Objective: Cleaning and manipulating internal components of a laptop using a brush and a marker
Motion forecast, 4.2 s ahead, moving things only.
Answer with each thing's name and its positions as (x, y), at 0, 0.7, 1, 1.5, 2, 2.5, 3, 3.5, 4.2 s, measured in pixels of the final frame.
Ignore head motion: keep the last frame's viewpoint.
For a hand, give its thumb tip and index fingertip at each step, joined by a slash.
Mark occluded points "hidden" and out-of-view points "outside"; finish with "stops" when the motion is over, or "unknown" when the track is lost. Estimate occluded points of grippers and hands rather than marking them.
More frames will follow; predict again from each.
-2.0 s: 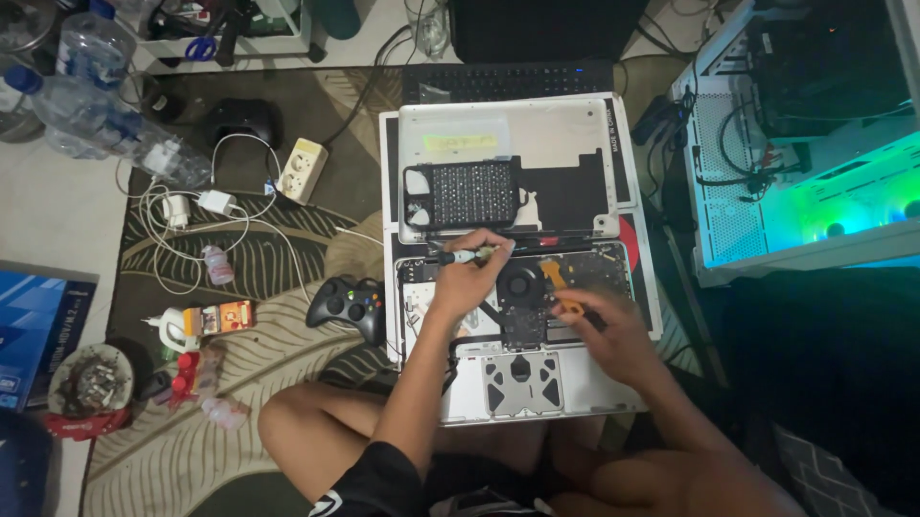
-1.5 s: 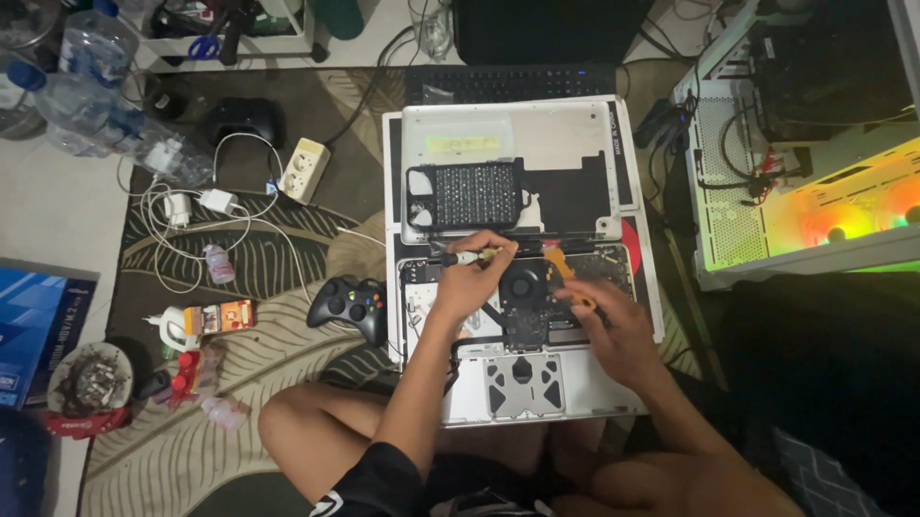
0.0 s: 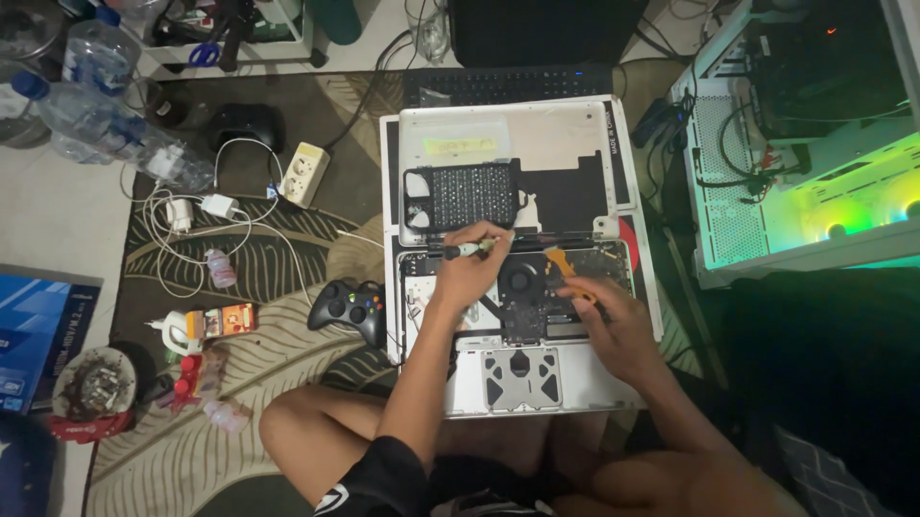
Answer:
small orange-handled brush: (572, 277) (571, 282) (567, 297) (589, 270) (581, 274) (583, 276) (584, 282) (585, 282) (593, 278)
left hand: (501, 238)/(509, 237) (509, 246)/(513, 245) stops
right hand: (578, 301)/(567, 283) (594, 296)/(575, 292) (582, 301)/(573, 306) (588, 276)/(585, 279) (584, 278)/(579, 284) (588, 276)/(585, 287) (598, 274)/(593, 289) stops

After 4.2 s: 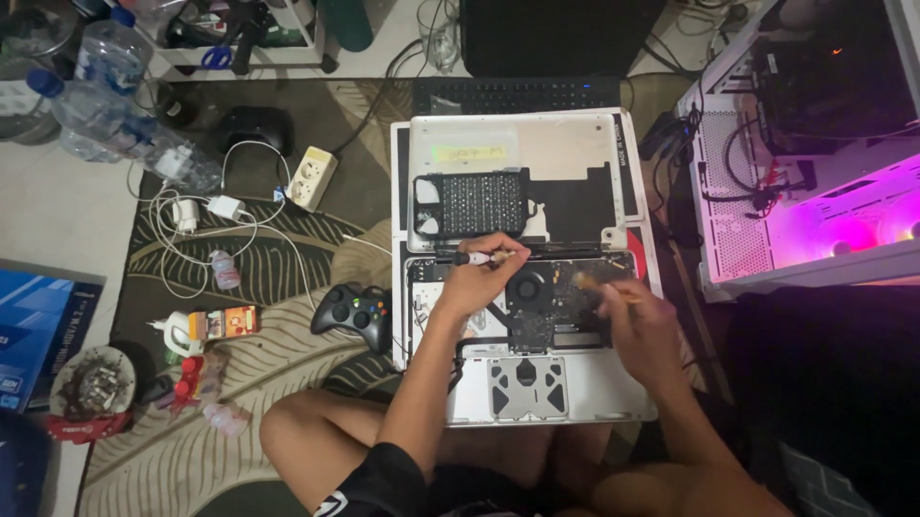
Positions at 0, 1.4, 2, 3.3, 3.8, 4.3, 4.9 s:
small orange-handled brush: (601, 290) (602, 287) (610, 277) (603, 285) (603, 289) (606, 288) (624, 275)
right hand: (607, 286)/(600, 297) (613, 282)/(604, 291) (608, 282)/(603, 290) (624, 279)/(607, 284) (625, 281)/(609, 287) (632, 278)/(614, 284) (631, 276)/(618, 281)

